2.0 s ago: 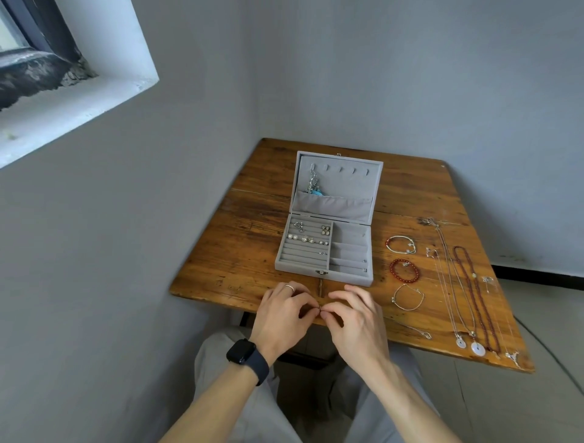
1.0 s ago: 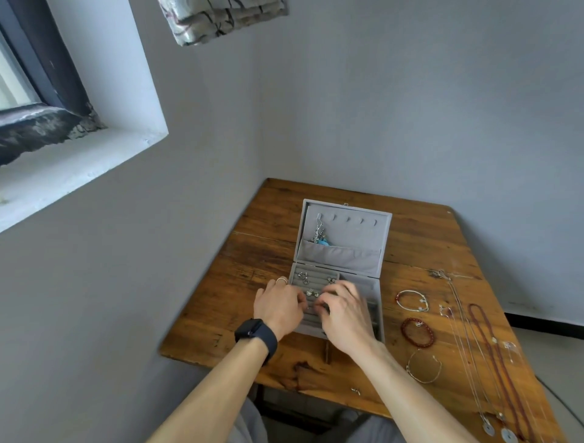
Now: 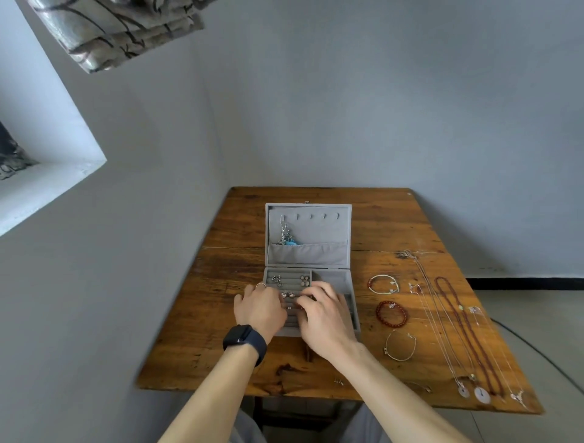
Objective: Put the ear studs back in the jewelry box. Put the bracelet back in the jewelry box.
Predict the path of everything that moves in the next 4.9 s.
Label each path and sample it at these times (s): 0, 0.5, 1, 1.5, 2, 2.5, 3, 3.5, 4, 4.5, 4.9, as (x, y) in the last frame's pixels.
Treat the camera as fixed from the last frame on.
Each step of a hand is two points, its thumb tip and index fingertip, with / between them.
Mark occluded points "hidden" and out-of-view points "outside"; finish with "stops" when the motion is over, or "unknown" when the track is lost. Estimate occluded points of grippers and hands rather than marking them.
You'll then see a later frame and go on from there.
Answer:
silver bracelet with red accents: (383, 284) (383, 284) (383, 284) (383, 284) (384, 284) (358, 269) (348, 273) (339, 277) (334, 281) (329, 284) (329, 284)
red bead bracelet: (391, 314) (391, 314) (391, 314) (391, 314) (391, 314) (391, 314) (391, 314) (391, 314) (391, 314) (391, 310) (348, 282)
left hand: (278, 300)/(280, 298) (273, 304)/(282, 295) (274, 313)/(284, 300) (292, 299)/(301, 291) (369, 284)/(372, 279) (351, 258)/(353, 262) (318, 273)/(316, 278) (327, 270)/(329, 269) (341, 273)/(340, 272) (315, 289)/(319, 272) (267, 313)/(248, 289)
right hand: (301, 312)/(298, 302) (325, 341)/(331, 314) (329, 346)/(335, 313) (380, 340)/(383, 315) (382, 317)/(386, 313) (389, 316)/(388, 315) (387, 317)/(387, 316) (386, 313)/(387, 311) (387, 315)/(387, 313) (388, 312)/(388, 313) (354, 276)/(350, 277)

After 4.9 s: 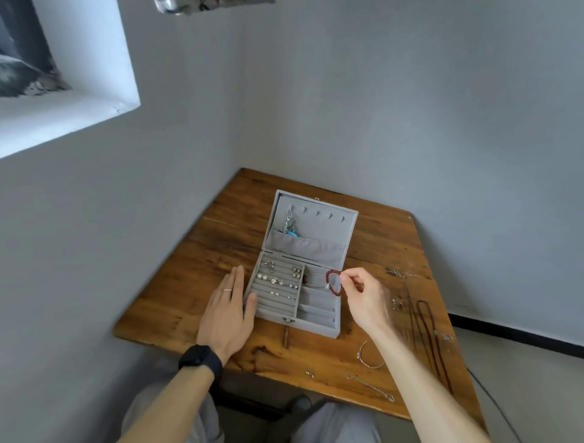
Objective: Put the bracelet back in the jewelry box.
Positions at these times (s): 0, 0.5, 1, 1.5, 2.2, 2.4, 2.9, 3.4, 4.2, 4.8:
red bead bracelet: (335, 282) (314, 279) stops
thin silver bangle: (370, 354) (370, 354) (370, 354) (370, 354) (369, 352) (374, 353) (356, 339) (317, 299) (303, 299) (302, 297)
left hand: (252, 293)/(238, 267) (246, 291)/(242, 269) (246, 293)/(243, 270) (245, 291)/(242, 270) (347, 345)/(349, 313) (357, 354)/(363, 320) (341, 324)/(336, 328) (304, 290)/(297, 286) (280, 294)/(259, 263) (279, 293)/(257, 266)
right hand: (343, 277)/(339, 278) (326, 276)/(328, 275) (325, 291)/(320, 285) (383, 328)/(378, 312) (372, 361)/(370, 366) (376, 350)/(371, 353) (373, 342)/(368, 345) (334, 296)/(332, 295) (319, 301)/(326, 290) (337, 315)/(343, 302)

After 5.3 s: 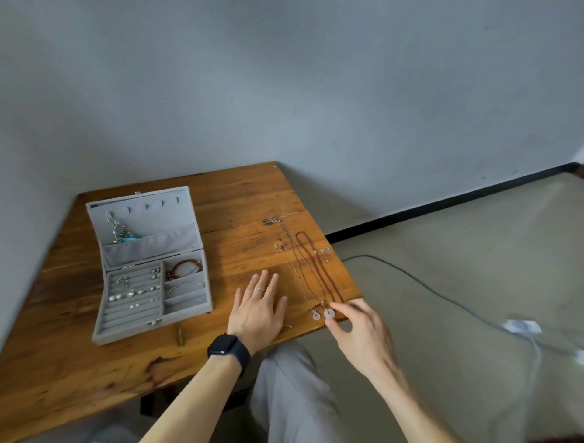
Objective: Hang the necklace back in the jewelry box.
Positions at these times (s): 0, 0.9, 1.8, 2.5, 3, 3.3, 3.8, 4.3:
cord necklace with round white pendant: (303, 268) (315, 253) (200, 261) (181, 266) (163, 232) (128, 200) (144, 208) (152, 212)
left hand: (284, 294)/(275, 270) (311, 240)/(317, 244) (128, 217)/(144, 219) (71, 240)/(87, 233) (80, 247)/(89, 246) (41, 168)/(49, 166) (108, 160)/(119, 160) (136, 177)/(145, 180)
right hand: (328, 317)/(332, 304) (338, 271)/(337, 268) (239, 285)/(245, 279) (246, 286)/(242, 280) (220, 216)/(219, 212) (182, 219)/(177, 214) (163, 233)/(157, 237) (146, 189)/(152, 184)

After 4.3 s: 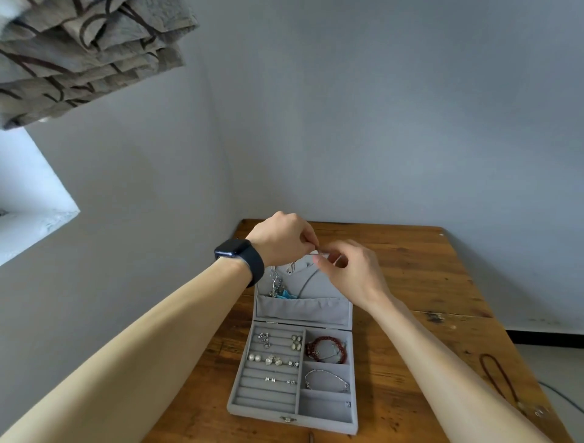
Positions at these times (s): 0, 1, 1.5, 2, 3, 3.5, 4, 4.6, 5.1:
cord necklace with round white pendant: (308, 274) (308, 280) (305, 277) (305, 280) (306, 278) (310, 281) (311, 281) (306, 286) (306, 286)
left hand: (310, 240)/(317, 245) (292, 278)/(292, 286) (289, 267)/(285, 271) (289, 281)/(286, 282) (299, 272)/(305, 284) (303, 289)/(292, 283) (298, 300)/(302, 293) (348, 393)/(352, 359) outside/(453, 431)
right hand: (315, 255)/(321, 248) (313, 257)/(315, 259) (314, 256)/(317, 258) (318, 266)/(317, 267) (312, 290)/(310, 285) (320, 293)/(322, 289) (332, 304)/(329, 285) outside/(396, 423) outside

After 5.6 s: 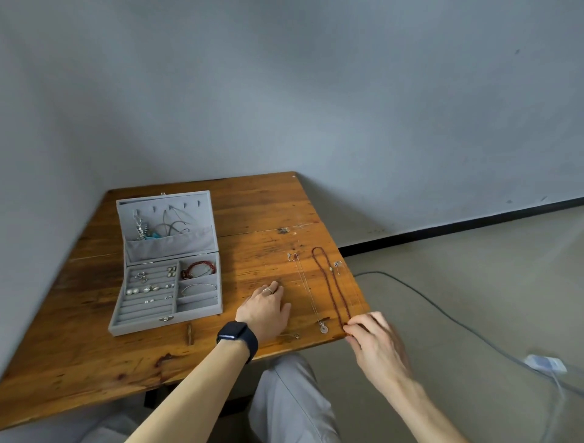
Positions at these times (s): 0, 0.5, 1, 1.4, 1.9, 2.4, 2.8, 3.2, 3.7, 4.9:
dark red cord necklace: (331, 286) (336, 302) (346, 330) (315, 323) (234, 285) (191, 217) (175, 197) (179, 204) (187, 219) (182, 220)
left hand: (289, 300)/(281, 284) (346, 297)/(349, 316) (344, 290)/(346, 292) (293, 277)/(282, 285) (203, 243)/(195, 256) (133, 164)/(140, 177) (141, 129)/(147, 137) (158, 145)/(162, 152) (181, 187)/(183, 193) (179, 195)/(166, 191)
right hand: (351, 345)/(348, 332) (363, 329)/(357, 322) (377, 380)/(373, 374) (375, 388)/(371, 386) (281, 290)/(281, 283) (234, 252)/(232, 250) (196, 216)/(197, 215) (187, 225)/(195, 231) (187, 201)/(182, 196) (192, 206)/(193, 204)

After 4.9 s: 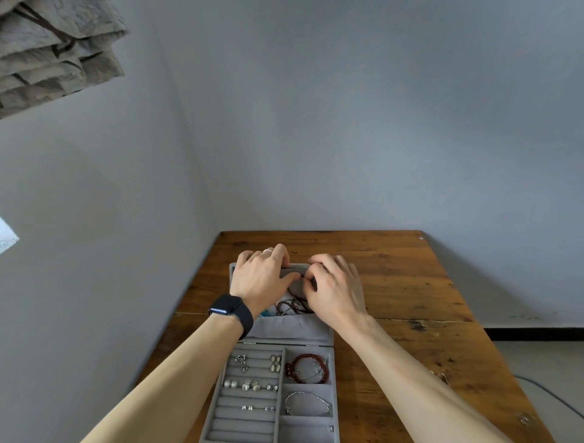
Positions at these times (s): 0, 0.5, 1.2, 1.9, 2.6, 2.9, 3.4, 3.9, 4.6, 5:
thin silver chain necklace: outside outside outside outside outside outside outside outside (335, 365) (302, 280)
left hand: (297, 268)/(284, 262) (287, 287)/(281, 278) (281, 328)/(287, 324) outside/(405, 407) outside outside outside outside (281, 351)/(288, 344) (270, 251)/(275, 246)
right hand: (309, 282)/(311, 279) (324, 312)/(331, 292) (311, 307)/(320, 293) outside outside outside outside outside (384, 439)/(376, 427) (327, 303)/(326, 303)

